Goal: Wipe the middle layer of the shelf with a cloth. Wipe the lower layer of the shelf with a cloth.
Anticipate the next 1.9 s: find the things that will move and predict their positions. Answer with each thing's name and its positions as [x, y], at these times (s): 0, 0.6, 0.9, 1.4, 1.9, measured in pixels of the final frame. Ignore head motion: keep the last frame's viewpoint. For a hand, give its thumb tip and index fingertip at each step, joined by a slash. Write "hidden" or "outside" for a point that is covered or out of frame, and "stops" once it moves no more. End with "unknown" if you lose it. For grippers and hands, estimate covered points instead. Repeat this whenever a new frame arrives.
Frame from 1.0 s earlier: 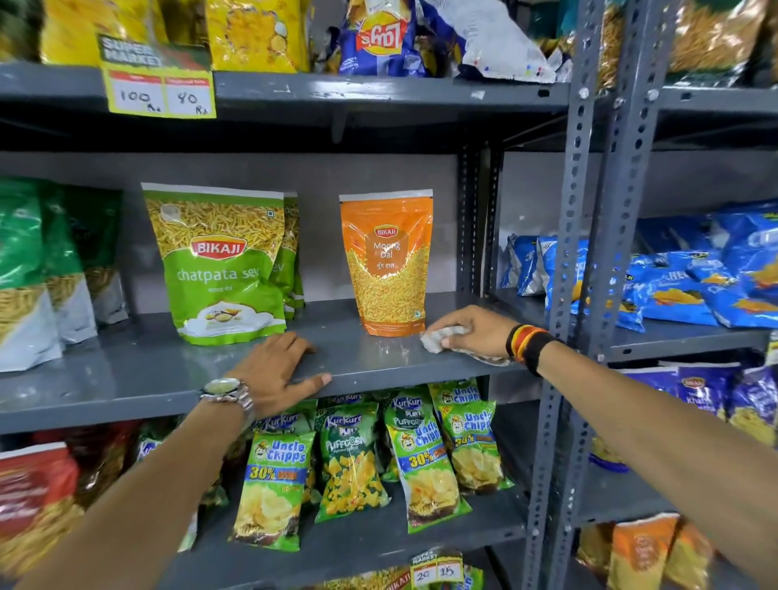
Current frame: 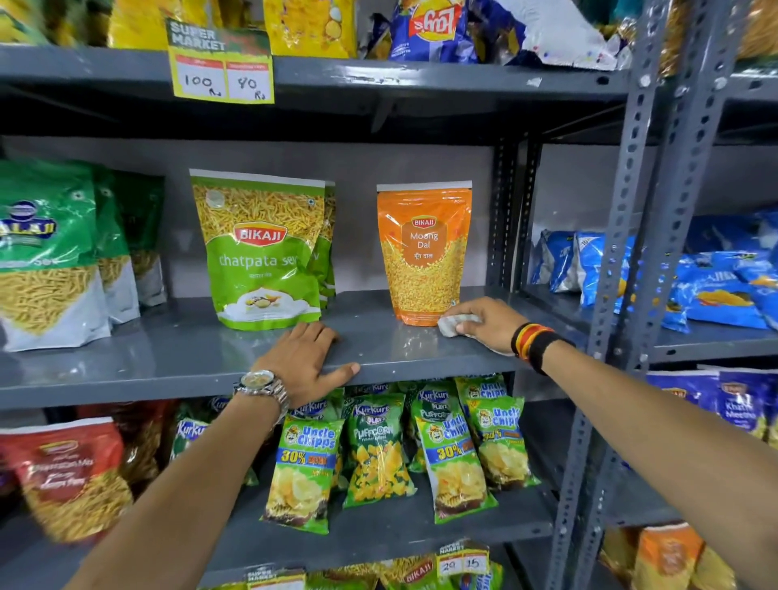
small white cloth: [455, 325] [416, 324] [428, 332] [427, 419] [356, 506]
left hand: [353, 365]/[335, 344] [355, 364]/[337, 343] [354, 365]/[337, 345] [348, 410]/[349, 372] [303, 556]/[285, 531]
right hand: [459, 328]/[444, 322] [422, 328]/[405, 321] [435, 337]/[417, 327] [434, 421]/[414, 406] [378, 502]/[350, 490]

